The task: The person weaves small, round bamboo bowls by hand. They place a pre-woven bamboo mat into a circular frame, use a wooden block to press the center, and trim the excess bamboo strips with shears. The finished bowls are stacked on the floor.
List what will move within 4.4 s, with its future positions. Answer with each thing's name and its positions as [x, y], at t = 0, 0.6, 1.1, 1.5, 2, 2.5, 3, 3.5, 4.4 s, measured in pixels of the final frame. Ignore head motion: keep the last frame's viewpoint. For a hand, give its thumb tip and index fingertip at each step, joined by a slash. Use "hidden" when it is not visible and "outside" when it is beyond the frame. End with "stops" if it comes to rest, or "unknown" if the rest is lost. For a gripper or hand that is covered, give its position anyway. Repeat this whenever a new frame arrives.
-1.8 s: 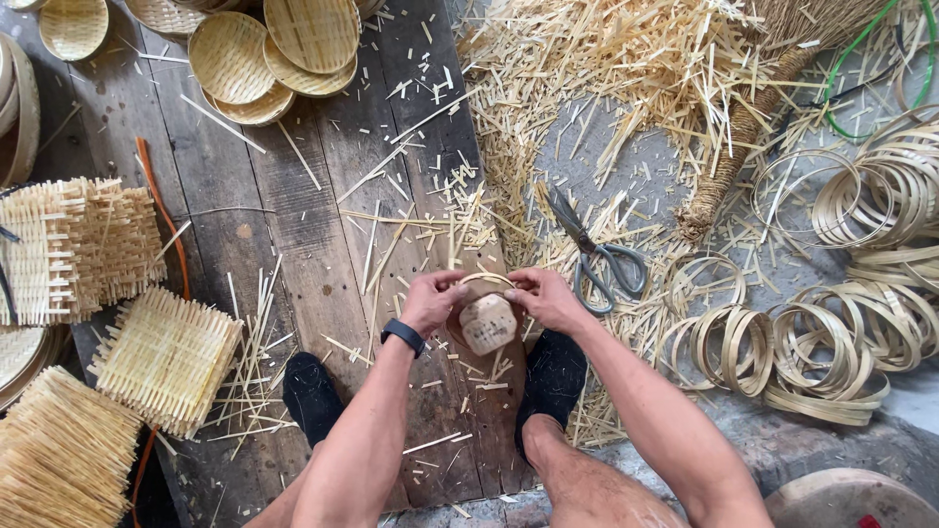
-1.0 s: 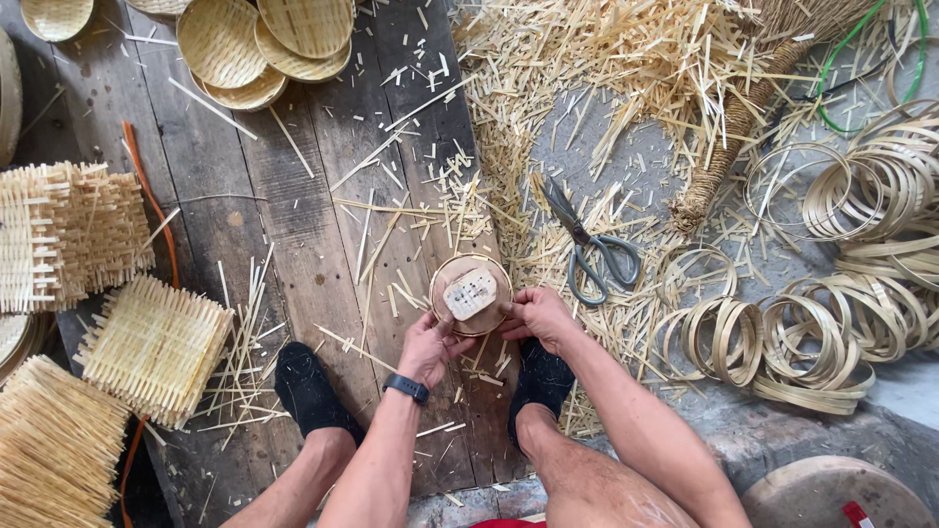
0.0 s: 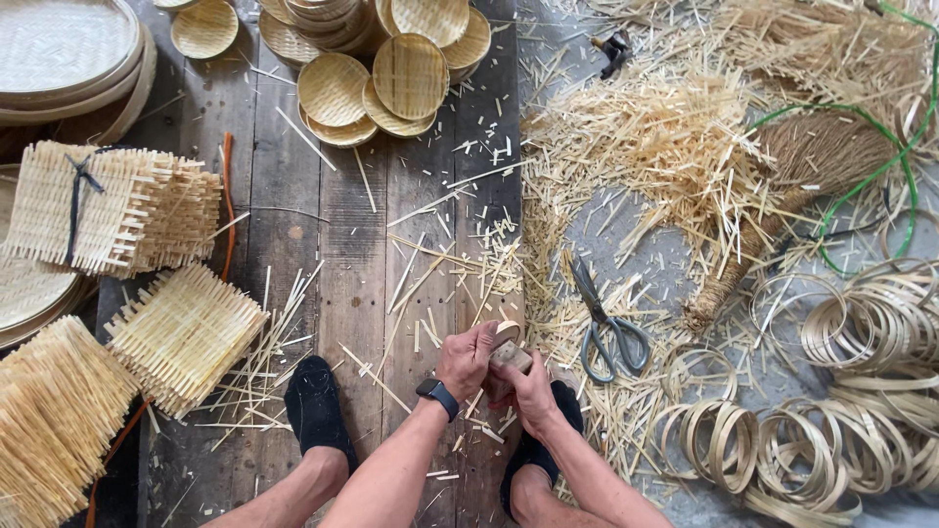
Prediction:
round wooden press block: [508, 356] [531, 365] [498, 346] [474, 342] [487, 320] [478, 315] [479, 324] hidden hidden
small woven bamboo bowl: [499, 343] [428, 246] [358, 33] stops
woven bamboo mat for a bowl: hidden hidden hidden hidden hidden hidden [229, 300] [468, 326] [478, 318]
left hand: [493, 325]/[497, 326] [387, 238]/[395, 241] [476, 337]/[482, 348] [368, 324]/[359, 292] unknown
right hand: [498, 361]/[509, 351] [548, 368]/[537, 357] [533, 341]/[506, 333] [500, 347]/[497, 335] [518, 341]/[515, 343] [513, 340]/[509, 344] [511, 347]/[505, 352] [516, 326]/[513, 322] [522, 327]/[522, 326]

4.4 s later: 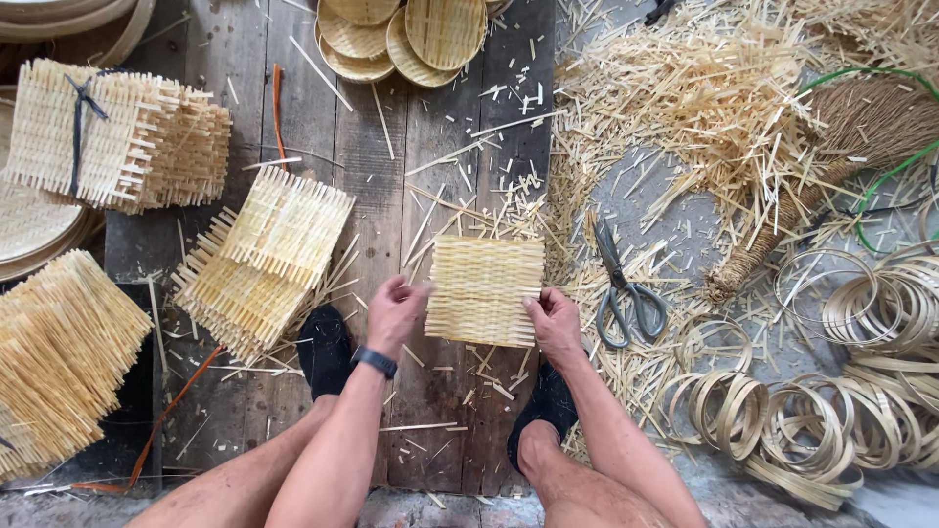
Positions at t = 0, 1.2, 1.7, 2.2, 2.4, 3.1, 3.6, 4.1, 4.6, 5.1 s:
thin bamboo ring: hidden [707, 349] [788, 324] [630, 492] [567, 510] [497, 332] [494, 359] [491, 300] [490, 284] [487, 279]
left hand: [423, 290]/[407, 283] [416, 275]/[387, 253] [668, 368]/[685, 333] [578, 372]/[611, 373] [542, 324]/[536, 416] [422, 274]/[441, 296] [479, 288]/[456, 309] [453, 259]/[451, 264] [454, 272]/[448, 265] [449, 271]/[447, 261]
right hand: [525, 300]/[525, 298] [680, 353]/[674, 354] [763, 356]/[756, 350] [612, 436]/[619, 416] [544, 440]/[564, 440] [592, 313]/[548, 325] [533, 295]/[556, 337] [529, 298]/[530, 290] [527, 278]/[532, 267] [526, 270]/[529, 266]

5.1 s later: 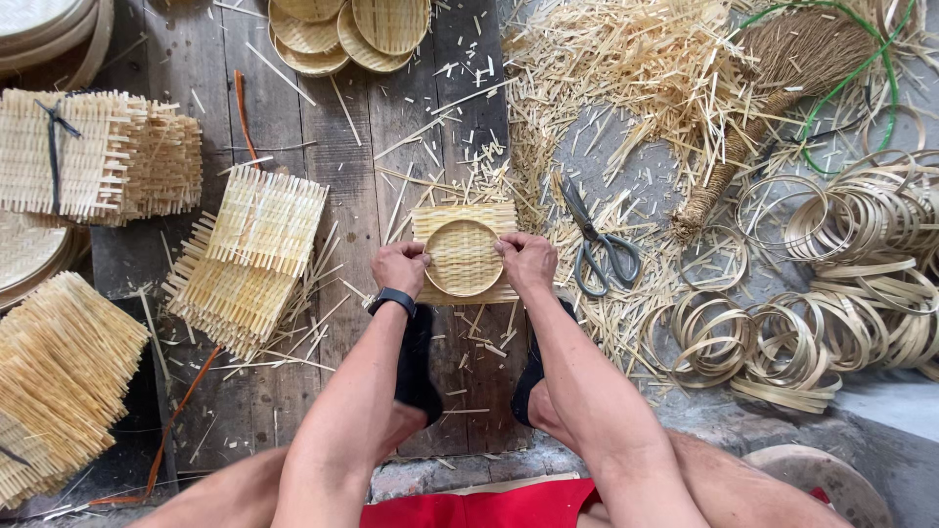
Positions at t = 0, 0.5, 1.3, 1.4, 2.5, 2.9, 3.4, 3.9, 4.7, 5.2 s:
metal shears: [593, 239] [593, 239] [593, 239] [593, 239] [593, 239] [593, 239] [593, 239] [577, 251] [545, 255] [540, 256]
round wooden press block: hidden hidden hidden hidden hidden hidden [473, 218] [473, 253] [483, 252] [481, 250]
woven bamboo mat for a bowl: [465, 254] [465, 254] [466, 239] [466, 238] [456, 232] [454, 242] [481, 222] [477, 233] [487, 232] [486, 231]
left hand: [426, 256]/[422, 247] [425, 254]/[419, 247] [461, 222]/[460, 217] [459, 219]/[458, 217] [429, 218]/[414, 213] [424, 233]/[425, 240] [471, 256]/[477, 251] [482, 272]/[466, 225] [485, 280]/[479, 225] [486, 274]/[480, 228]
right hand: [500, 244]/[503, 240] [497, 248]/[501, 241] [452, 291]/[452, 304] [451, 293]/[452, 297] [430, 206]/[449, 212] [427, 209]/[444, 217] [637, 253]/[649, 250] [580, 289]/[594, 274] [552, 277]/[578, 253] [556, 264]/[575, 262]

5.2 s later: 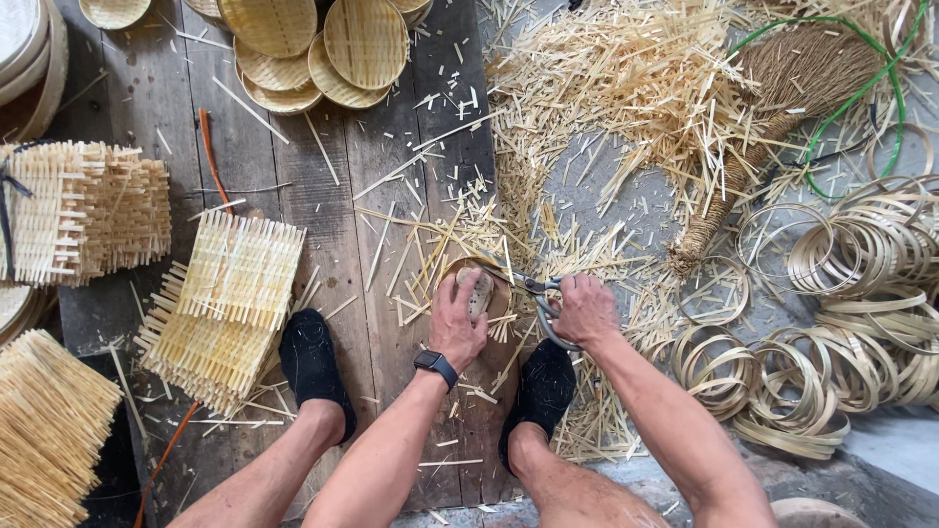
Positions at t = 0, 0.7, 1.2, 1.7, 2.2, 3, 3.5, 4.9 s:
metal shears: [537, 289] [541, 298] [539, 296] [533, 293] [544, 299] [538, 296] [535, 295] [586, 262]
round wooden press block: [472, 292] [471, 299] [478, 305] [473, 301] [469, 301] [472, 307] [471, 306] [474, 318]
woven bamboo mat for a bowl: [472, 287] [468, 295] [476, 299] [472, 297] [467, 300] [469, 305] [469, 304] [476, 312]
left hand: [478, 316]/[471, 270] [495, 315]/[475, 276] [495, 327]/[497, 288] [495, 323]/[485, 282] [481, 319]/[460, 276] [469, 329]/[476, 285] [461, 332]/[487, 296] [458, 281]/[461, 278]

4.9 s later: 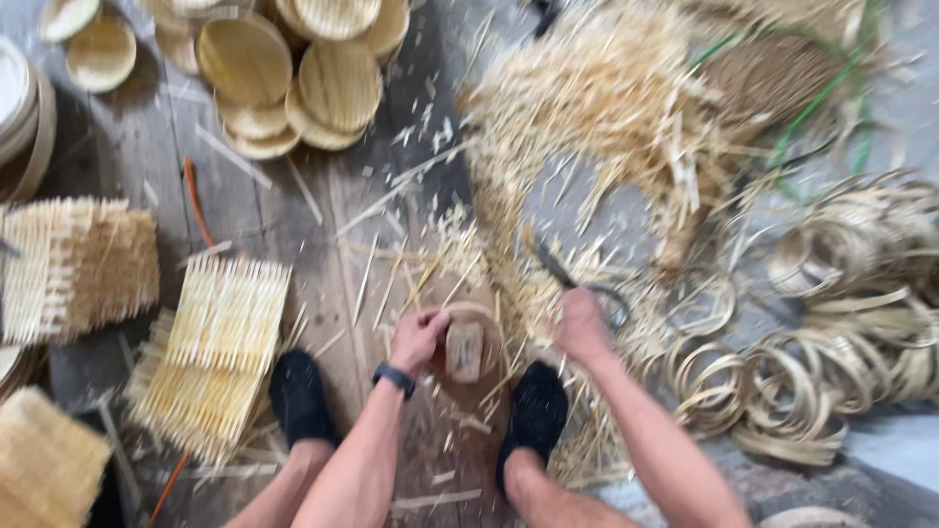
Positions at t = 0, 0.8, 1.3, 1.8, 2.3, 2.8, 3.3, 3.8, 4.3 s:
metal shears: [572, 286] [598, 265] stops
round wooden press block: [465, 349] [471, 312] [475, 311] [474, 297] [501, 317] [499, 334] [494, 318] [465, 312] hidden
woven bamboo mat for a bowl: [467, 343] [471, 316] [475, 315] [474, 299] [491, 307] [448, 328] [349, 56] stops
square woven bamboo mat: [227, 312] [227, 312] [227, 312] [227, 312] [227, 312] [227, 312] [227, 312] [193, 325] [412, 311]
left hand: [446, 314]/[450, 310] [442, 324]/[454, 326] [446, 316]/[455, 314] [460, 317]/[459, 308] [480, 292]/[478, 278] [438, 285]/[440, 283] [465, 306]/[475, 328] [319, 284]/[278, 264] [428, 349]/[456, 324]
right hand: [546, 322]/[562, 304] [508, 320]/[509, 324] [509, 319]/[510, 328] [498, 317]/[505, 318] [482, 333]/[490, 339] [500, 342]/[497, 326] [517, 327]/[500, 315] [494, 319]/[486, 312] [522, 298]/[511, 297]

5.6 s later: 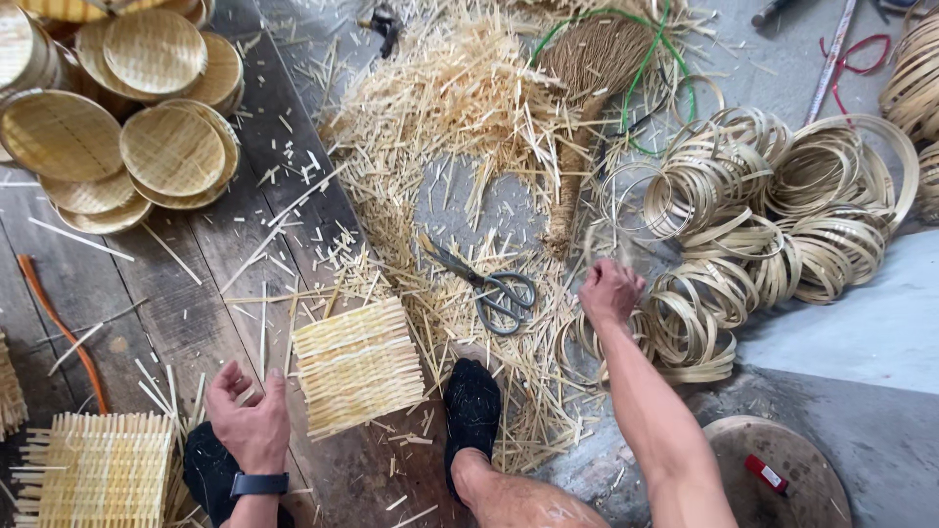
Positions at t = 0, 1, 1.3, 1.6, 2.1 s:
thin bamboo ring: [606, 252] [443, 473] [389, 430] [360, 409] [366, 384]
left hand: [274, 371]/[231, 364] [314, 361]/[353, 430] [280, 359]/[327, 385] [286, 367]/[310, 380] [286, 352]/[304, 367]
right hand: [585, 271]/[585, 276] [362, 433]/[372, 418] [338, 393]/[353, 364] [389, 329]/[378, 360] [392, 337]/[391, 350]

